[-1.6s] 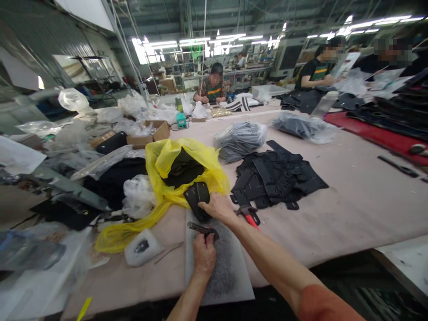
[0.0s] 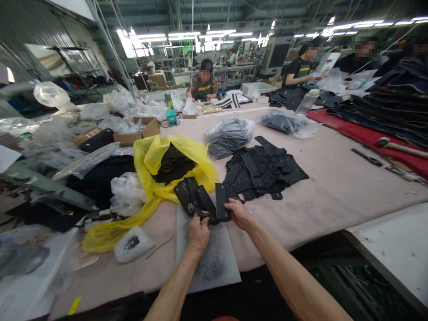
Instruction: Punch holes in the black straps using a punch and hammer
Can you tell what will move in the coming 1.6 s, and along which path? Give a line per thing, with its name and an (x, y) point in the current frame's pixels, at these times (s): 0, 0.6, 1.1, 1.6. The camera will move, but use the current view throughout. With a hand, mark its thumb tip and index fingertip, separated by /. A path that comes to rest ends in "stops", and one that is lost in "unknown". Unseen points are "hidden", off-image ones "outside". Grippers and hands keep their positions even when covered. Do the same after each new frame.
metal hole punch tool: (199, 212) (181, 210) hidden hidden
black strap: (223, 202) (230, 235) (225, 233) (219, 232)
left hand: (205, 217)/(208, 213) (193, 212)/(195, 209) unknown
right hand: (224, 206)/(221, 204) (238, 225)/(236, 225) unknown

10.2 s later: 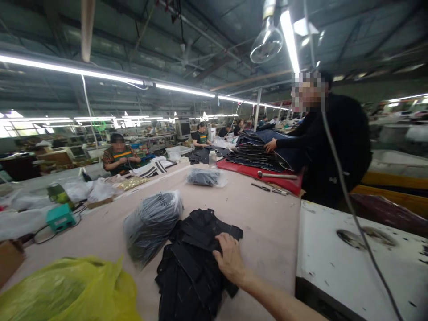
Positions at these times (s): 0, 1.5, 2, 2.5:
right hand: (217, 253)/(214, 241) outside unknown

